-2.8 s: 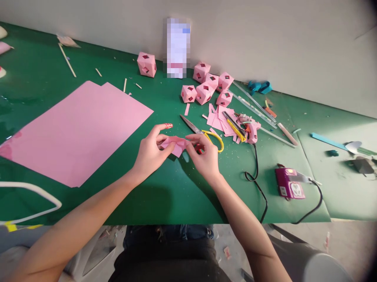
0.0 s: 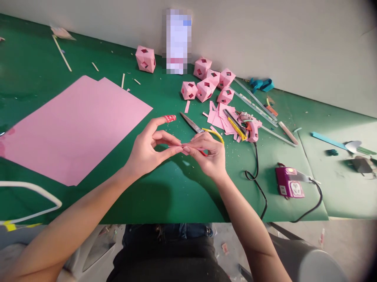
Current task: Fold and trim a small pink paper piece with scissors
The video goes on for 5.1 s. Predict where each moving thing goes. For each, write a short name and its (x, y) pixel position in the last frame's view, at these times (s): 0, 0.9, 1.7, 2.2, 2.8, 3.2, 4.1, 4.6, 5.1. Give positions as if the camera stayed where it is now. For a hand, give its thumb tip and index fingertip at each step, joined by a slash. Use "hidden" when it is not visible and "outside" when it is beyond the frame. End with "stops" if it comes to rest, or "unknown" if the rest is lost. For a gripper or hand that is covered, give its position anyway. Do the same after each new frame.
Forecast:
small pink paper piece: (183, 146) (178, 140) (181, 137) (177, 140) (182, 142) (188, 139) (190, 142) (183, 142) (183, 142)
left hand: (184, 147)/(173, 121) (179, 140)/(170, 123) (177, 139)/(168, 120) (175, 140)/(170, 123) (180, 141)/(170, 127) (187, 147)/(177, 130) (182, 141)/(171, 125) (174, 137)/(166, 122) (174, 137)/(167, 122)
right hand: (183, 146)/(182, 150) (186, 142)/(183, 137) (182, 139)/(184, 139) (179, 140)/(182, 143) (179, 143)/(180, 141) (184, 137)/(186, 139) (183, 139)/(179, 140) (182, 140)/(183, 142) (182, 142)/(181, 134)

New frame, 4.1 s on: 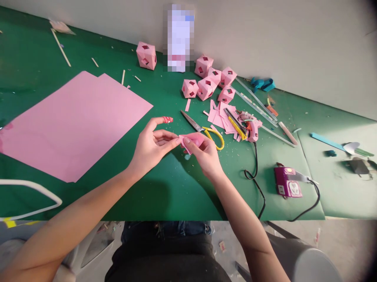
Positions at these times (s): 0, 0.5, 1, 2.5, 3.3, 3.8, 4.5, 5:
small pink paper piece: (190, 140) (184, 140) (183, 140) (183, 146) (180, 147) (181, 148) (181, 154) (181, 152)
left hand: (183, 139)/(172, 123) (175, 135)/(167, 120) (174, 135)/(168, 120) (179, 143)/(177, 123) (177, 140)/(171, 121) (176, 141)/(178, 122) (180, 145)/(181, 129) (182, 145)/(183, 130)
right hand: (183, 137)/(180, 139) (182, 138)/(184, 141) (182, 140)/(182, 132) (180, 142)/(179, 144) (184, 140)/(179, 140) (178, 143)/(180, 142) (180, 147)/(181, 151) (182, 149)/(182, 152)

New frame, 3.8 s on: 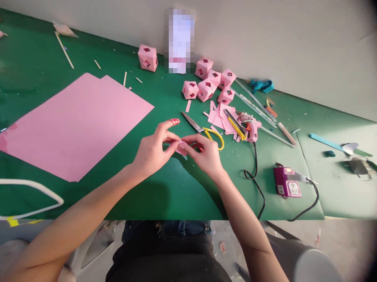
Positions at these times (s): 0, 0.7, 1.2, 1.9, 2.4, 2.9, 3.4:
small pink paper piece: (182, 148) (182, 154) (182, 152) (181, 153) (182, 145) (179, 140) (183, 144)
left hand: (177, 142)/(179, 123) (181, 145)/(182, 129) (182, 146)/(183, 130) (184, 148)/(183, 130) (182, 142)/(177, 122) (176, 136)/(169, 120) (182, 144)/(184, 130)
right hand: (179, 143)/(180, 142) (181, 147)/(182, 151) (182, 150)/(183, 152) (183, 148)/(182, 152) (185, 141)/(183, 144) (182, 142)/(179, 138) (178, 143)/(183, 146)

